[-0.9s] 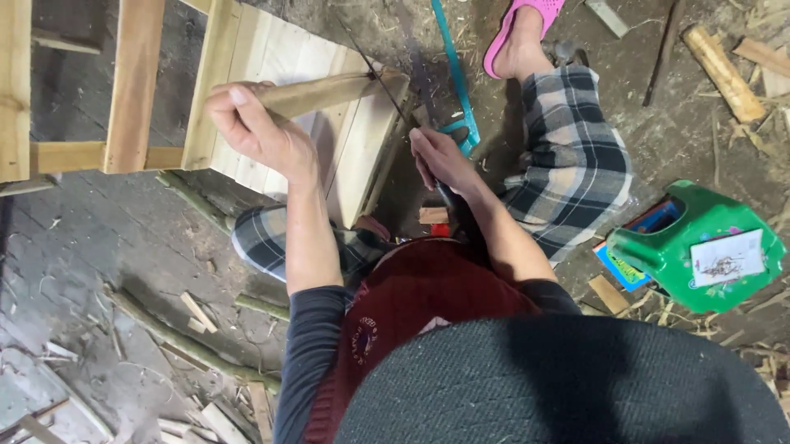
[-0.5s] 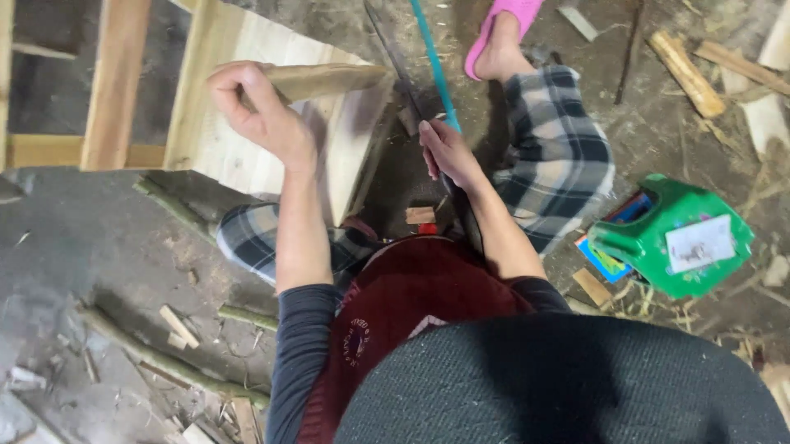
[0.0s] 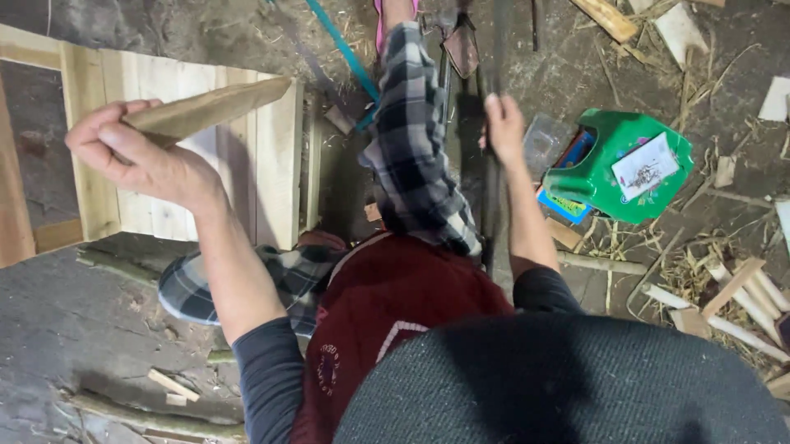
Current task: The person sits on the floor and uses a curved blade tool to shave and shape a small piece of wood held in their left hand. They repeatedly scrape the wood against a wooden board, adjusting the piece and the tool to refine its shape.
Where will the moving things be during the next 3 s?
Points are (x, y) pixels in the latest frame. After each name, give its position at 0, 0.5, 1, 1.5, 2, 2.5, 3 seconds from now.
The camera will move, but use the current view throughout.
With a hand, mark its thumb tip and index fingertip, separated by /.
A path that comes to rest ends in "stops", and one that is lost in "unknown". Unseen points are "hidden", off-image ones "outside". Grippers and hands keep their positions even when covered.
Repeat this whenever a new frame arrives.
curved blade tool: (497, 92) (490, 103) (474, 113) (474, 113) hidden hidden hidden
tapered wooden slat: (207, 111) (209, 128) (194, 126) (247, 142) (264, 154) (270, 148) (270, 148)
wooden chair with plank seat: (179, 154) (179, 154) (179, 154) (179, 154) (179, 154) (194, 164) (226, 168)
left hand: (102, 125)/(118, 116) (117, 142)/(132, 134) (166, 78)/(167, 72) (249, 86)/(214, 69) (282, 95)/(245, 77) (187, 201)/(149, 218) (149, 233)/(161, 246)
right hand: (490, 98)/(492, 114) (484, 132)/(494, 137) (436, 141)/(451, 109) (483, 64)/(496, 59) (382, 101)/(387, 106) (294, 46)/(301, 51) (211, 98)/(219, 86)

